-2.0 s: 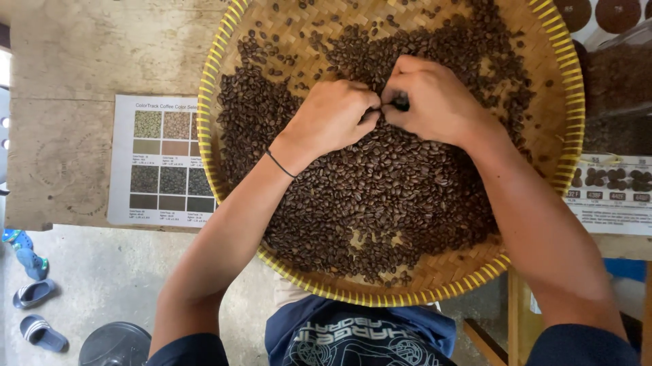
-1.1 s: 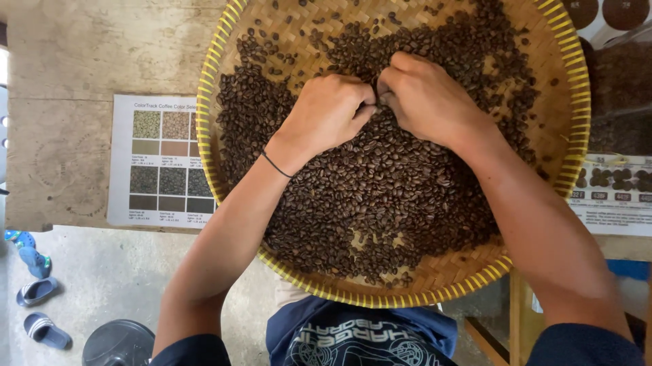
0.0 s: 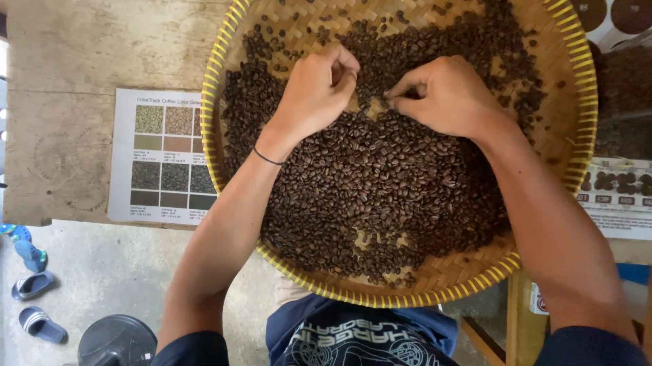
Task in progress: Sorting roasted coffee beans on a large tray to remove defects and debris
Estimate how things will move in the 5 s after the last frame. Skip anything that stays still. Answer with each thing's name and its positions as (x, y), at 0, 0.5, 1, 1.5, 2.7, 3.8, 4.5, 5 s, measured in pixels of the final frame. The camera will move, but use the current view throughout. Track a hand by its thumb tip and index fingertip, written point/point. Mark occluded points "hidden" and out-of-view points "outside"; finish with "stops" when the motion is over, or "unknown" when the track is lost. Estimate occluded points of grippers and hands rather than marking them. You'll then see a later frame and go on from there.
small handful of defective coffee beans: hidden hidden hidden hidden hidden hidden (346, 99) (389, 86)
left hand: (343, 82)/(357, 77) (358, 88)/(360, 79) (347, 75)/(352, 70) (353, 151)/(354, 149) (350, 154)/(346, 158) (359, 124)/(357, 124) (342, 55)/(373, 67) (366, 47)/(414, 46)
right hand: (390, 102)/(389, 102) (393, 108)/(393, 106) (401, 90)/(398, 92) (378, 134)/(370, 127) (377, 135)/(370, 137) (379, 178)/(369, 171) (400, 67)/(407, 92) (447, 27)/(418, 30)

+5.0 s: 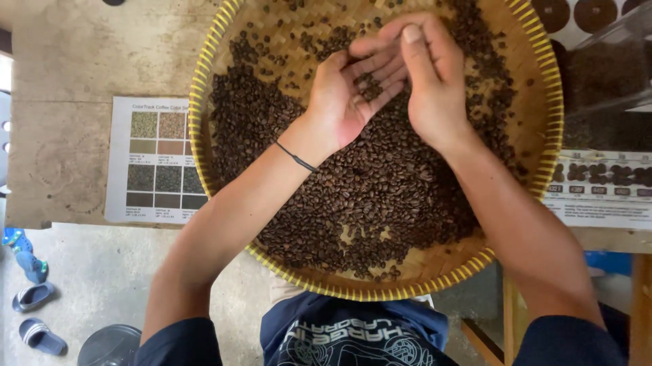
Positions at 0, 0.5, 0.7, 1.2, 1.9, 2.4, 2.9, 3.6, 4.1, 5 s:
pile of roasted coffee beans: (367, 163) (367, 163) (367, 163) (367, 163) (373, 144) (368, 146) (361, 156) (366, 152) stops
small handful of defective coffee beans: (368, 86) (433, 78) hidden hidden hidden hidden hidden hidden hidden hidden
left hand: (345, 51)/(390, 50) (427, 36)/(442, 14) (493, 32)/outside (494, 85)/(479, 73) (463, 204)/(492, 159) (410, 168)/(434, 124) (377, 146)/(393, 102) (360, 83)/(386, 55) (360, 72)/(392, 59) (382, 74)/(379, 79)
right hand: (405, 29)/(382, 33) (442, 35)/(400, 31) (429, 44)/(404, 46) outside/(571, 81) outside (460, 110)/(487, 58) (427, 85)/(424, 75) (440, 63)/(444, 53) (450, 55)/(452, 43) (437, 70)/(439, 66)

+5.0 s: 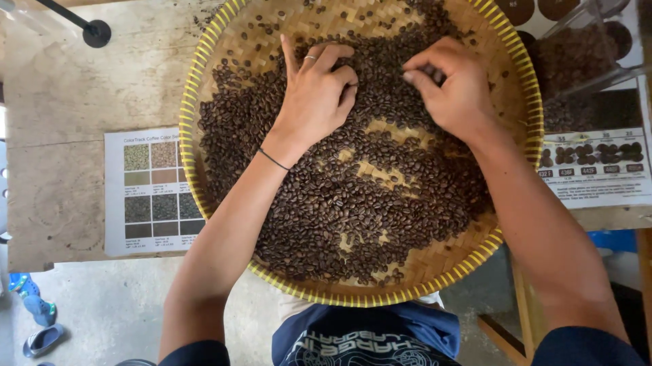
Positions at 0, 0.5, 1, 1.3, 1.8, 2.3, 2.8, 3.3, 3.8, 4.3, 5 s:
left hand: (354, 85)/(353, 89) (354, 90)/(353, 88) (357, 79)/(358, 76) (356, 89)/(354, 81) (355, 89)/(352, 88) (395, 112)/(382, 107) (362, 136)/(364, 136) (364, 138)/(362, 135) (365, 99)/(371, 91) (383, 136)/(392, 89) (362, 144)/(374, 111)
right hand: (406, 74)/(407, 70) (401, 70)/(391, 65) (395, 82)/(373, 87) (413, 63)/(399, 80) (407, 67)/(393, 82) (390, 83)/(405, 108) (375, 119)/(376, 122) (379, 116)/(374, 119) (390, 83)/(406, 111) (487, 84)/(489, 98) (557, 55)/(528, 48)

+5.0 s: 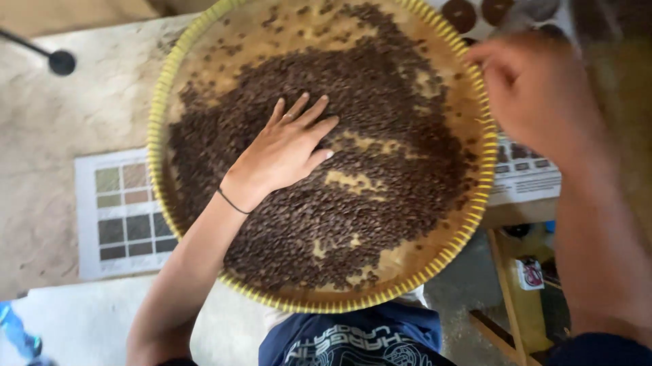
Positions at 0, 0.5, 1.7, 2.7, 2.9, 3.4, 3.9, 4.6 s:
pile of roasted coffee beans: (321, 158) (313, 165) (305, 166) (305, 153) (306, 149) (303, 145) (308, 149) (304, 138)
left hand: (327, 153)/(336, 121) (270, 180)/(253, 132) (254, 172)/(250, 128) (265, 175)/(256, 138) (274, 180)/(261, 138) (299, 180)/(261, 130) (309, 156)/(274, 105) (334, 248)/(331, 211)
right hand: (489, 61)/(465, 56) (334, 153)/(326, 113) (329, 144)/(310, 117) (356, 129)/(346, 100) (341, 162)/(334, 130) (299, 199)/(298, 140) (307, 174)/(308, 124) (360, 199)/(353, 175)

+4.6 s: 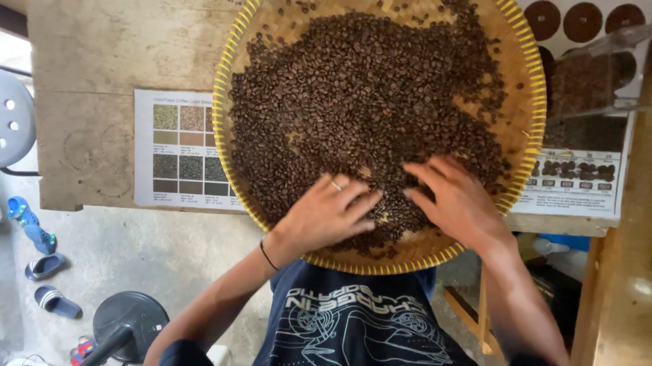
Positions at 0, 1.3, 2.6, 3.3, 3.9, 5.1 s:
left hand: (376, 229)/(380, 197) (376, 120)/(383, 119) (322, 162)/(324, 150) (332, 185)/(335, 178) (327, 167)/(335, 162) (335, 185)/(336, 186)
right hand: (410, 193)/(406, 169) (401, 98)/(401, 103) (388, 122)/(382, 129) (357, 189)/(349, 173) (355, 181)/(346, 169) (353, 192)/(343, 186)

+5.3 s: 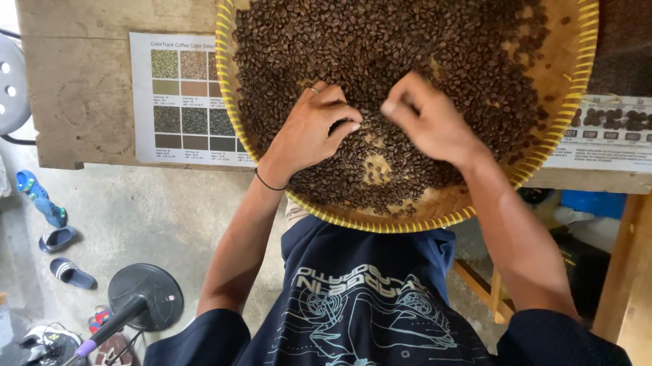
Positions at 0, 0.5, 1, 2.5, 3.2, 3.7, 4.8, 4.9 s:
left hand: (357, 124)/(357, 124) (358, 94)/(364, 91) (366, 103)/(374, 100) (373, 77)/(382, 88) (355, 54)/(375, 60) (347, 31)/(393, 34) (419, 71)/(421, 14) (420, 79)/(421, 25)
right hand: (389, 109)/(390, 109) (393, 129)/(379, 116) (386, 124)/(380, 114) (422, 153)/(411, 149) (410, 116)/(405, 113) (431, 48)/(417, 32) outside/(575, 23) outside

